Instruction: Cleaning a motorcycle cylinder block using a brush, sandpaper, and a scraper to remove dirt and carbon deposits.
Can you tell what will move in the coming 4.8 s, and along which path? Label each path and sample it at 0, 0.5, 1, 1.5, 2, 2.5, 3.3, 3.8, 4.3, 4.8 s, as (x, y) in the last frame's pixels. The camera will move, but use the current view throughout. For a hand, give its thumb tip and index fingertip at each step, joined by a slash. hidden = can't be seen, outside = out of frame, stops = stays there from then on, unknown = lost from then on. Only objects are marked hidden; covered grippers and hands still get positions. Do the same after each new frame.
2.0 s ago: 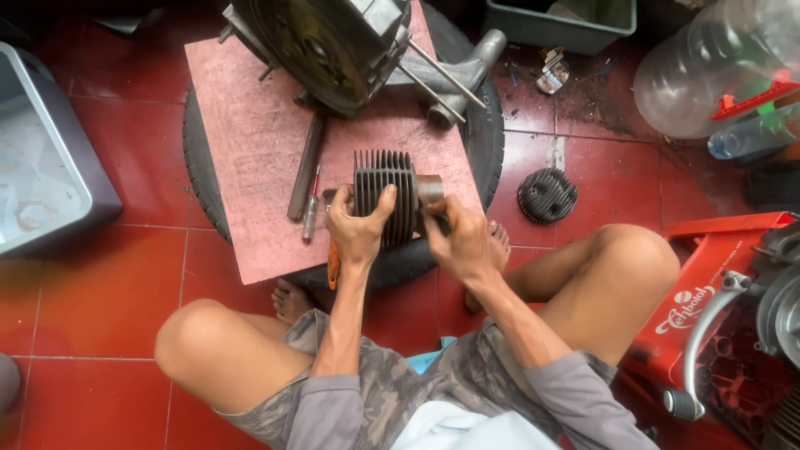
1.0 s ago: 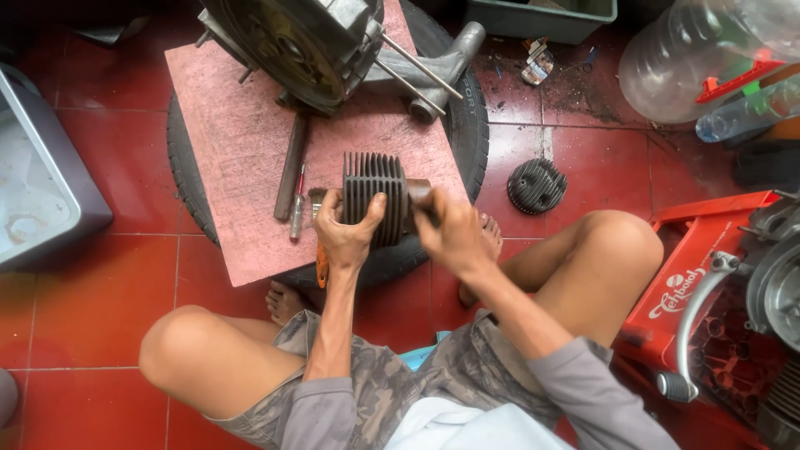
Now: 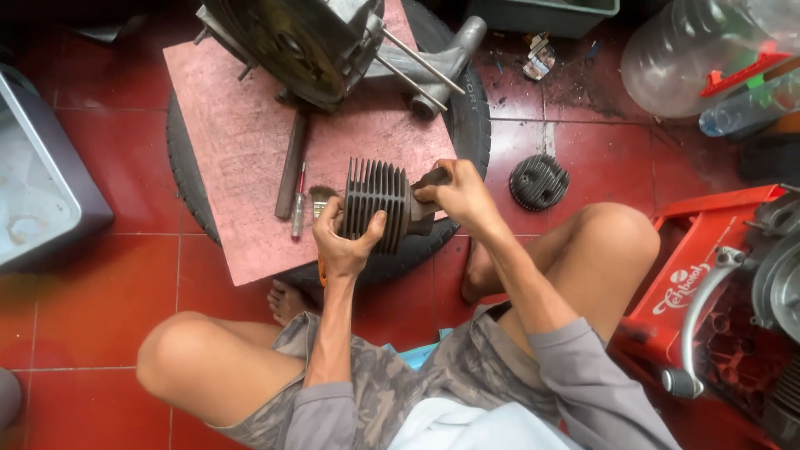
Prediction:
finned motorcycle cylinder block: (382, 205) (379, 204) (374, 202) (359, 198) (353, 199) (365, 192) (371, 197) (369, 196) (358, 198) (351, 196)
folded piece of dark sandpaper: (431, 181) (428, 177) (421, 203) (430, 224) (432, 159) stops
orange-handled paintbrush: (319, 238) (319, 238) (319, 238) (319, 238) (319, 238) (319, 238) (463, 194) (416, 214) (426, 251) (430, 173)
left hand: (388, 210)/(364, 211) (384, 208)/(361, 211) (379, 195)/(359, 206) (358, 180)/(347, 198) (358, 183)/(347, 191) (371, 183)/(352, 197) (382, 188)/(360, 199) (377, 183)/(359, 195) (364, 179)/(348, 193) (353, 179)/(341, 198)
right hand: (412, 200)/(419, 195) (411, 190)/(416, 186) (408, 196)/(411, 200) (417, 214)/(425, 220) (434, 204)/(452, 170) (293, 275)/(295, 242) (497, 187)/(496, 185) (433, 235)/(416, 224) (441, 270)/(429, 273) (402, 161)/(398, 182)

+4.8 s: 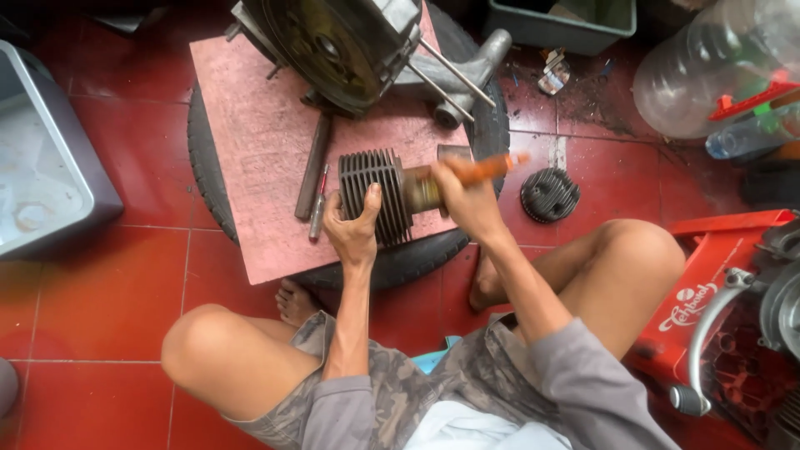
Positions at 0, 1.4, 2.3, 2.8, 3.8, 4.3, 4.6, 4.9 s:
finned motorcycle cylinder block: (379, 196) (391, 198) (394, 199) (402, 200) (387, 197) (395, 199) stops
orange-handled paintbrush: (465, 177) (478, 218) (504, 185) (502, 142) (437, 158) (460, 190) (466, 160) (465, 228)
left hand: (382, 179)/(368, 198) (397, 182)/(376, 197) (398, 185)/(378, 198) (404, 201)/(386, 197) (389, 185)/(370, 202) (406, 194)/(382, 204) (404, 191)/(382, 204) (396, 188)/(379, 202)
right hand: (433, 164)/(426, 184) (455, 201)/(458, 198) (489, 165)/(467, 190) (535, 87)/(516, 115) (416, 121)/(413, 168) (463, 162)/(455, 199) (480, 115)/(466, 154) (472, 208)/(458, 237)

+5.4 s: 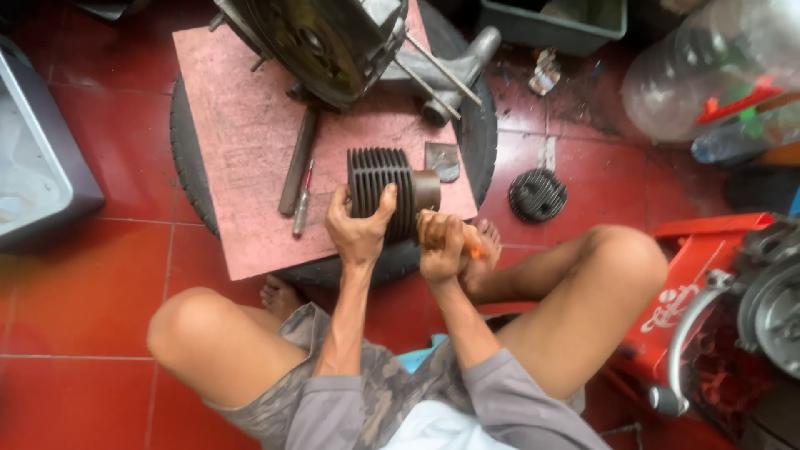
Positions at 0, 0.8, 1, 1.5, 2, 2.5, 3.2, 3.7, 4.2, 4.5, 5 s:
finned motorcycle cylinder block: (386, 193) (381, 194) (384, 195) (387, 196) (387, 202) (387, 203) (372, 204) (381, 205) (399, 209) (396, 206) (393, 206)
orange-handled paintbrush: (450, 234) (465, 239) (461, 206) (454, 220) (449, 244) (463, 244) (426, 152) (418, 129) (452, 148) (451, 153) (459, 153)
left hand: (395, 185)/(370, 197) (387, 178)/(367, 198) (392, 181)/(371, 199) (404, 187)/(377, 197) (399, 189)/(376, 201) (397, 196)/(374, 206) (372, 192)/(356, 205) (379, 206)/(363, 200) (412, 219)/(383, 215) (413, 216)/(383, 211) (410, 213)/(382, 209)
right hand: (464, 220)/(444, 248) (500, 227)/(470, 244) (496, 209)/(463, 210) (476, 208)/(453, 229) (463, 228)/(443, 249) (493, 227)/(463, 252) (423, 91)/(419, 142) (408, 81)/(411, 125) (461, 101)/(453, 139) (458, 101)/(448, 145) (467, 107)/(451, 152)

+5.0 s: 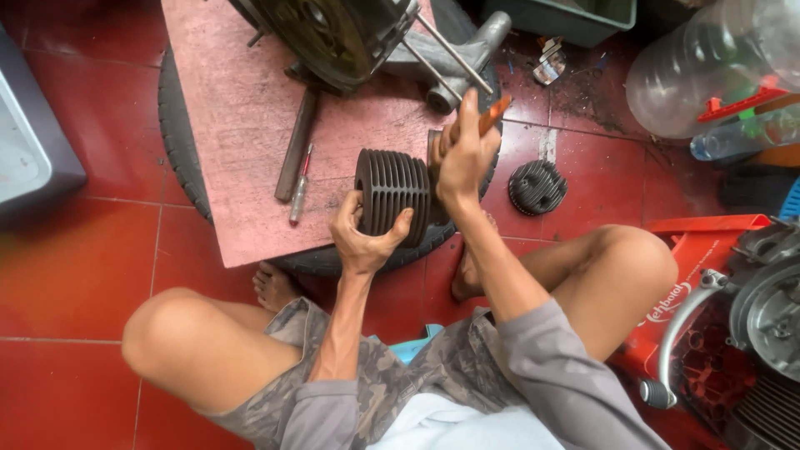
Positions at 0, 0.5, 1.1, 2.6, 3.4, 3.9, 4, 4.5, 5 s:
finned motorcycle cylinder block: (398, 196) (398, 196) (396, 193) (373, 189) (369, 190) (365, 194) (360, 195) (384, 211) (387, 183)
orange-handled paintbrush: (468, 143) (460, 136) (446, 123) (455, 244) (472, 222) (460, 200) (455, 205) (463, 256) (478, 195)
left hand: (415, 204)/(386, 200) (410, 211)/(383, 198) (409, 206)/(380, 199) (362, 178)/(355, 182) (361, 186)/(353, 191) (353, 202)/(348, 200) (342, 202)/(337, 204) (327, 209)/(351, 184) (395, 196)/(365, 190)
right hand: (478, 93)/(460, 141) (462, 91)/(449, 128) (444, 79)/(431, 109) (472, 230)/(455, 254) (508, 207)/(471, 227) (426, 201)/(426, 198) (423, 210)/(419, 206) (430, 262)/(416, 244) (459, 162)/(441, 186)

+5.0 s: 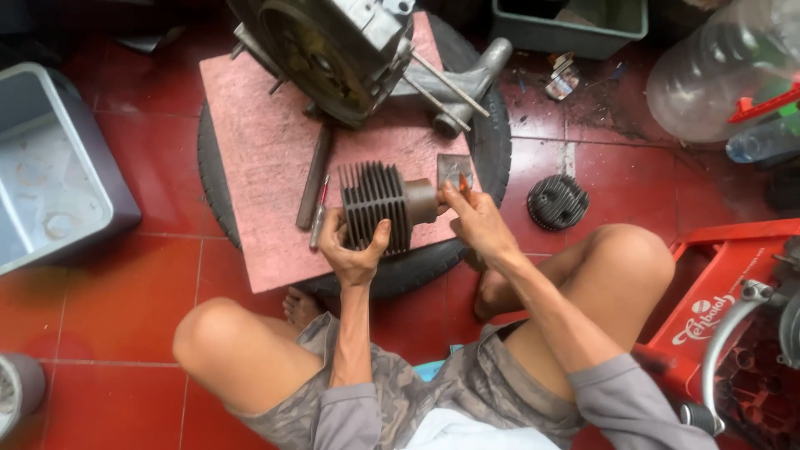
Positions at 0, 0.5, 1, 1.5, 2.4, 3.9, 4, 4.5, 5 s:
orange-handled paintbrush: (469, 212) (467, 215) (513, 198) (444, 194) (459, 232) (470, 222) (466, 199) (449, 185) (449, 257)
left hand: (389, 218)/(363, 213) (352, 225)/(358, 220) (381, 202)/(365, 216) (394, 201)/(374, 212) (384, 200)/(371, 211) (394, 200)/(377, 213) (387, 204)/(371, 217) (379, 205)/(365, 215) (391, 198)/(374, 213)
right hand: (447, 182)/(434, 205) (430, 215)/(432, 212) (541, 153)/(518, 198) (453, 165)/(451, 201) (491, 209)/(466, 247) (512, 205)/(472, 231) (510, 178)/(471, 207) (482, 154)/(450, 190) (475, 240)/(446, 268)

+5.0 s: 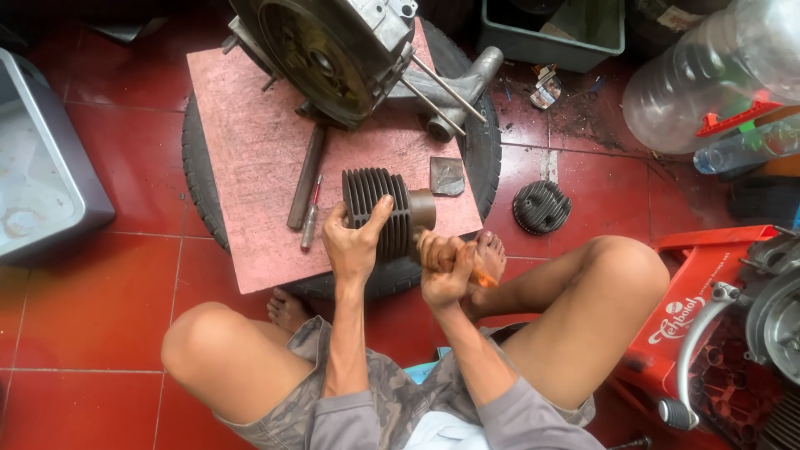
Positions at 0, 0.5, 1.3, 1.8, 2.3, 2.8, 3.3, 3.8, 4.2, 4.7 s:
orange-handled paintbrush: (452, 259) (438, 149) (436, 159) (475, 246) (449, 153) (471, 240) (471, 249) (469, 252) (460, 257) (453, 255)
right hand: (480, 242)/(449, 270) (448, 100)/(436, 137) (432, 101)/(422, 145) (522, 235)/(482, 256) (456, 92)/(441, 138) (501, 227)/(474, 249) (500, 227)/(472, 258) (502, 236)/(466, 259) (483, 235)/(455, 267) (476, 233)/(451, 264)

